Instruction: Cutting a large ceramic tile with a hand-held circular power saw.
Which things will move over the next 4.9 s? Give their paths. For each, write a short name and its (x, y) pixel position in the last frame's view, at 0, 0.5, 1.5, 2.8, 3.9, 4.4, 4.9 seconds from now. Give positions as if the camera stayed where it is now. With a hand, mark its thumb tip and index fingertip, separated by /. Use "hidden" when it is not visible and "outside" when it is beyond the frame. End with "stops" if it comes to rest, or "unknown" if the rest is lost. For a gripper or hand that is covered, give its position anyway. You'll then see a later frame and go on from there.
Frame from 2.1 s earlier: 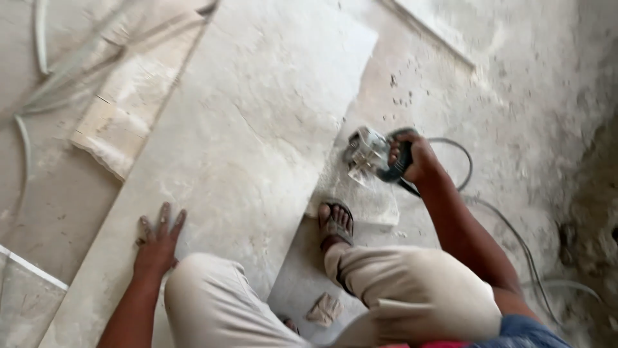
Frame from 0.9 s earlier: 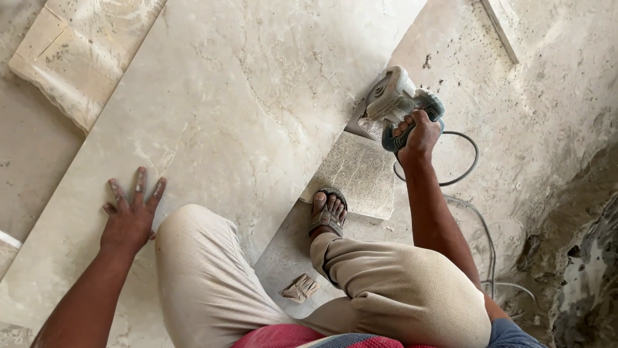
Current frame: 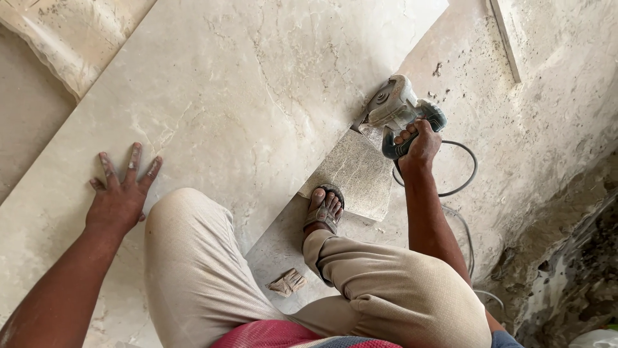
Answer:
hand-held circular power saw: (401, 112) (399, 115) (396, 117) (393, 121) (393, 122) stops
left hand: (140, 213)/(158, 158) (142, 215)/(159, 160) (146, 221)/(163, 162) (151, 222)/(168, 165) (158, 223)/(172, 165) stops
right hand: (416, 122)/(418, 123) (414, 124)/(416, 125) (413, 127)/(416, 128) (411, 128)/(414, 129) (411, 129)/(413, 130) (410, 133)/(412, 133) (410, 134)/(412, 133)

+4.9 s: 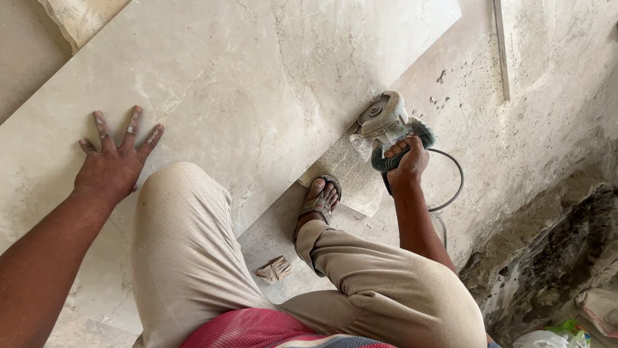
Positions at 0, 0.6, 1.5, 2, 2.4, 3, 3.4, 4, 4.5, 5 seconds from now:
hand-held circular power saw: (391, 127) (389, 128) (386, 132) (385, 133) (384, 135) (381, 134) (380, 135) (378, 137) stops
left hand: (135, 187)/(159, 126) (137, 186)/(162, 127) (139, 186)/(163, 128) (139, 181)/(164, 127) (139, 180)/(166, 128) (143, 184)/(166, 127) (144, 181)/(167, 126) (145, 181)/(167, 127) (145, 177)/(169, 124) (150, 179)/(169, 124)
right hand: (407, 138)/(409, 137) (406, 139)/(409, 138) (405, 141)/(406, 143) (403, 143)/(404, 144) (403, 145)/(404, 146) (399, 145)/(401, 145) (399, 146)/(400, 147) (396, 148)/(399, 148) (394, 148)/(397, 148) (391, 151)/(394, 150)

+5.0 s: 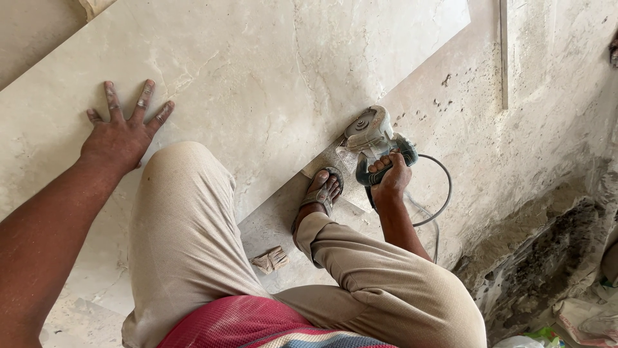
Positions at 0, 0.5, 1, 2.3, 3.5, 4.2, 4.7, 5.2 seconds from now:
hand-held circular power saw: (374, 141) (371, 143) (369, 144) (426, 152) (371, 105) hidden hidden (387, 146)
left hand: (144, 157)/(170, 103) (143, 156)/(169, 102) (132, 154)/(169, 101) (166, 109)/(201, 48) (43, 201)/(33, 151) outside outside (68, 129)/(126, 114)
right hand: (389, 155)/(393, 154) (386, 157)/(389, 156) (383, 157)/(385, 159) (472, 142)/(447, 142) outside outside unknown

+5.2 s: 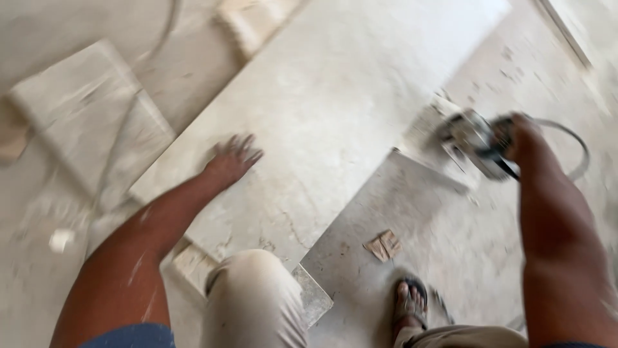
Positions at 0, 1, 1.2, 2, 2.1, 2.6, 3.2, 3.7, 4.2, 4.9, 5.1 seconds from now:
hand-held circular power saw: (480, 141) (455, 136) (453, 128) (445, 118) (444, 118) (440, 117) (440, 118) (438, 119) stops
left hand: (236, 170)/(265, 155) (228, 156)/(256, 144) (232, 151)/(258, 139) (232, 151)/(263, 141) (231, 151)/(263, 142) (228, 151)/(262, 143) stops
right hand: (514, 116)/(503, 125) (481, 118)/(472, 127) (482, 114)/(466, 124) (461, 115)/(457, 119) (461, 115)/(457, 120) (458, 114)/(453, 119) (456, 116)/(453, 122) stops

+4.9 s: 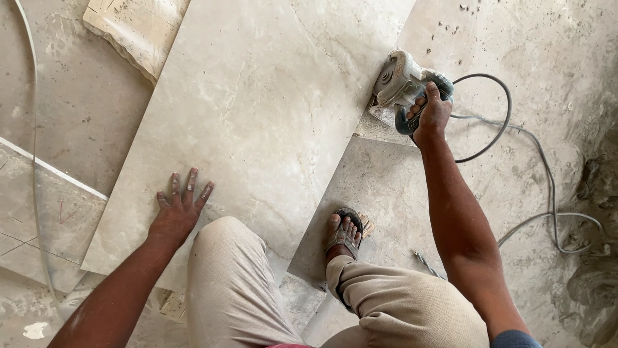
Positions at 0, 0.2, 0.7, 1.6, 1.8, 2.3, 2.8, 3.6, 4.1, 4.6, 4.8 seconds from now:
hand-held circular power saw: (408, 89) (407, 89) (407, 92) (406, 96) (406, 97) (405, 97) (404, 98) (401, 102) (401, 104) stops
right hand: (429, 82)/(426, 88) (428, 82)/(425, 89) (428, 85)/(426, 92) (428, 90)/(426, 98) (427, 91)/(425, 98) (426, 91)/(424, 99) (426, 94)/(424, 102) (423, 98)/(422, 105) (422, 101)/(419, 107) (421, 105)/(418, 109) (420, 106)/(417, 110)

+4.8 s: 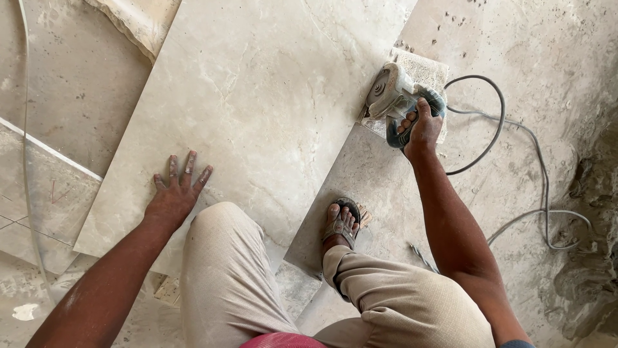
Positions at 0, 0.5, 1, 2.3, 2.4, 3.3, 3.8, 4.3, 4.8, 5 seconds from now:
hand-held circular power saw: (399, 101) (397, 103) (395, 106) (393, 111) (392, 112) (393, 108) (393, 111) (393, 115) stops
right hand: (418, 99)/(416, 104) (418, 103)/(416, 106) (416, 105)/(414, 109) (412, 111)/(412, 113) (412, 111)/(411, 113) (415, 105)/(415, 110) (415, 107)/(414, 111) (413, 111)/(413, 111) stops

